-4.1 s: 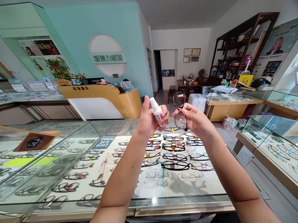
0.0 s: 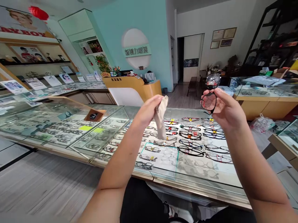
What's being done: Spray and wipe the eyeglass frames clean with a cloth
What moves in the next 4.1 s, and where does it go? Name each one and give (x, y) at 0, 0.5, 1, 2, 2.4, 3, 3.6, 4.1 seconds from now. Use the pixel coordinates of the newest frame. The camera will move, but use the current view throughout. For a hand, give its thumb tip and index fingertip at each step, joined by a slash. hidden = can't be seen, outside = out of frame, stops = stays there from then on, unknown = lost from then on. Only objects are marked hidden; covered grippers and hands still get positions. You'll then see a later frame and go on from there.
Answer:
black-framed eyeglasses: (211, 92) (211, 92) (199, 97) (201, 101) (198, 103) (196, 105) (195, 107) (202, 96)
beige cleaning cloth: (161, 116) (191, 112) (184, 110) (190, 111) (192, 115) (184, 113) (180, 113) (197, 109)
left hand: (163, 97)/(163, 103) (191, 101)/(189, 97) (184, 92)/(183, 100) (182, 99)/(185, 103) (193, 104)/(187, 108) (187, 94)/(180, 102) (177, 94)/(170, 102) (193, 109)/(189, 117)
right hand: (213, 88)/(213, 92) (214, 88)/(213, 94) (198, 94)/(203, 100) (196, 100)/(199, 104) (194, 102)/(199, 106) (197, 103)/(196, 106) (195, 106)/(198, 110) (199, 96)/(203, 101)

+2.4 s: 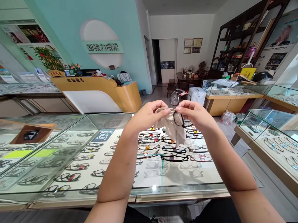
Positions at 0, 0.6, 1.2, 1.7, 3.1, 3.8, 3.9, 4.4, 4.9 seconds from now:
black-framed eyeglasses: (177, 109) (176, 112) (175, 113) (181, 101) (183, 100) (183, 98) (180, 98) (177, 93) (181, 97)
beige cleaning cloth: (172, 125) (164, 123) (159, 124) (177, 118) (180, 127) (183, 126) (182, 125) (180, 118) (175, 117)
left hand: (173, 110)/(167, 114) (165, 100)/(158, 108) (154, 100)/(146, 110) (174, 117)/(170, 126) (187, 116)/(180, 111) (186, 103)/(183, 100) (181, 101)/(180, 101) (178, 99)/(180, 103) (182, 101)/(177, 109)
right hand: (174, 108)/(179, 111) (176, 109)/(177, 112) (175, 113)/(179, 115) (178, 101)/(183, 106) (184, 99)/(185, 102) (183, 98)/(185, 103) (180, 99)/(181, 103) (186, 94)/(186, 98) (185, 94)/(187, 112)

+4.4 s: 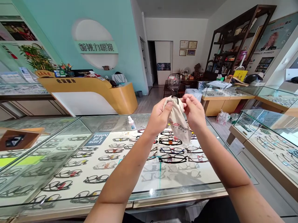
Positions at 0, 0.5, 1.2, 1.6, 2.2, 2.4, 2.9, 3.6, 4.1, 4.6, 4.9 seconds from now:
black-framed eyeglasses: (175, 95) (179, 99) (180, 99) (177, 100) (179, 100) (175, 105) (175, 110) (175, 111) (175, 111) (177, 112) (178, 111)
beige cleaning cloth: (178, 120) (173, 119) (175, 121) (174, 123) (164, 118) (162, 117) (166, 117) (170, 123) (172, 124) (169, 122) (168, 122)
left hand: (176, 101)/(178, 105) (180, 102)/(175, 110) (184, 108)/(183, 109) (176, 101)/(176, 103) (165, 97)/(168, 107) (161, 95)/(165, 105) (168, 100)/(168, 107) (179, 110)/(169, 105) (174, 100)/(168, 108) (169, 103)/(169, 109) (172, 106)/(172, 106)
right hand: (184, 96)/(183, 99) (183, 96)/(184, 113) (183, 97)/(177, 99) (177, 101)/(171, 104) (182, 98)/(177, 103) (177, 104)/(173, 109) (174, 108)/(172, 115) (174, 110)/(172, 115) (172, 114)/(175, 120) (175, 109)/(175, 118) (176, 107)/(176, 116)

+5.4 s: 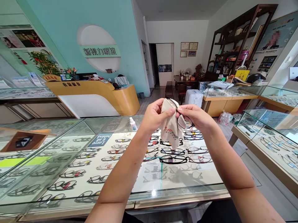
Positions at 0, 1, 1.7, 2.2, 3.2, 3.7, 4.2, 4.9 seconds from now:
black-framed eyeglasses: (178, 112) (178, 113) (178, 113) (176, 114) (179, 113) (177, 114) (180, 108) (184, 105)
beige cleaning cloth: (170, 123) (172, 124) (168, 124) (169, 127) (170, 124) (170, 127) (167, 119) (152, 116)
left hand: (180, 112)/(172, 107) (169, 98)/(169, 110) (178, 111)/(171, 108) (174, 102)/(169, 109) (180, 113)/(171, 109) (174, 101)/(168, 109) (159, 94)/(161, 106) (146, 86)/(149, 101)
right hand: (176, 109)/(177, 118) (173, 111)/(173, 119) (178, 111)/(177, 118) (174, 113)/(173, 120) (176, 111)/(177, 118) (174, 112)/(175, 121) (180, 104)/(179, 113) (184, 101)/(184, 110)

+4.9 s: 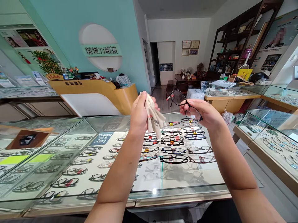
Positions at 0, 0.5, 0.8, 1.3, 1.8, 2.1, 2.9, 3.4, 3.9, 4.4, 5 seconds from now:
black-framed eyeglasses: (185, 104) (185, 109) (185, 112) (179, 100) (169, 92) stops
beige cleaning cloth: (153, 115) (160, 109) (160, 110) (147, 107) (138, 104) (139, 103) (143, 102) stops
left hand: (147, 85)/(149, 100) (181, 118)/(171, 94) (180, 119)/(174, 97) (174, 113)/(157, 91) (166, 103)/(144, 86) (167, 102)/(145, 88) (166, 99)/(149, 90) (166, 100)/(148, 91) stops
right hand: (186, 101)/(186, 110) (184, 107)/(185, 117) (185, 108)/(186, 120) (223, 83)/(214, 90) (186, 105)/(196, 86) (184, 103)/(194, 89) (187, 99)/(193, 87) (185, 99)/(190, 90) (183, 101)/(186, 92) (185, 100)/(191, 90) (185, 99)/(188, 88)

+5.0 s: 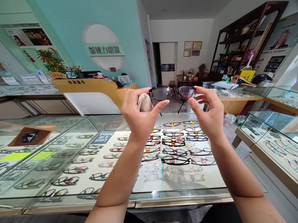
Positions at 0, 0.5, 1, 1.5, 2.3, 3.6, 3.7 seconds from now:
beige cleaning cloth: (144, 103) (147, 101) (147, 103) (148, 105) (147, 103) (150, 105) (150, 105)
right hand: (189, 100)/(192, 89) (190, 102)/(198, 85) (190, 102)/(198, 84) (190, 101)/(195, 84) (195, 97)/(194, 86) (200, 94)/(197, 87) (200, 93)/(197, 87)

